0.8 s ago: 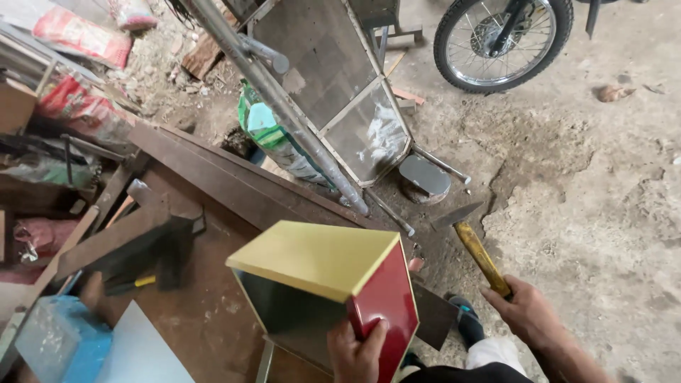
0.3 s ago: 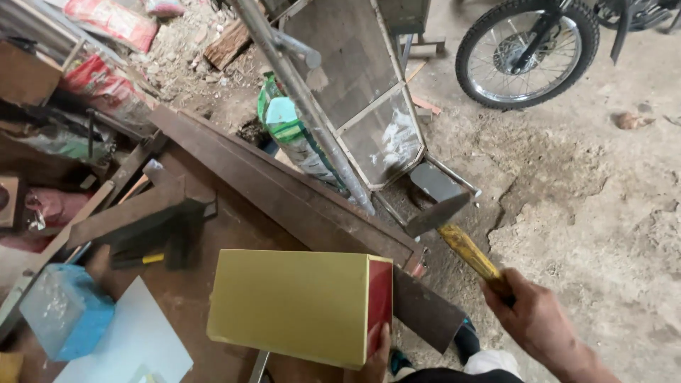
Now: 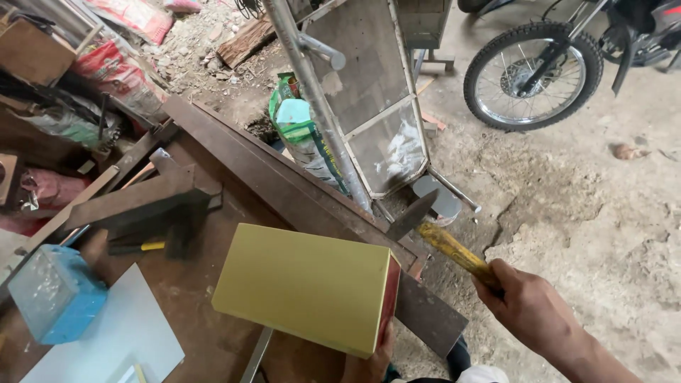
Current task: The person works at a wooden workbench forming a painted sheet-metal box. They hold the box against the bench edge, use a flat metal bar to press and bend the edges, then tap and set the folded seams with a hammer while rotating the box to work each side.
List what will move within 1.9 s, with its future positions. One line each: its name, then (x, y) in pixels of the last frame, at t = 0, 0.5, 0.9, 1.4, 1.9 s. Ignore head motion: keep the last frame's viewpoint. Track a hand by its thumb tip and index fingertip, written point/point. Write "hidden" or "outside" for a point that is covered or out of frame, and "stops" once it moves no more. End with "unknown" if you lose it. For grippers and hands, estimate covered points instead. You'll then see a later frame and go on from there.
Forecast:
yellow and red sheet-metal box: (306, 289) (312, 279) (290, 286) (341, 297) (347, 290)
hammer with yellow handle: (447, 244) (464, 234) (475, 244) (472, 236) (462, 241)
left hand: (390, 322)/(374, 311) (379, 341)/(375, 342) (269, 332)/(291, 301) (293, 343)/(306, 322) (311, 287)/(311, 291)
right hand: (473, 282)/(487, 279) (482, 275)/(497, 277) (489, 290)/(496, 288) (489, 274)/(495, 254) (484, 283)/(481, 244)

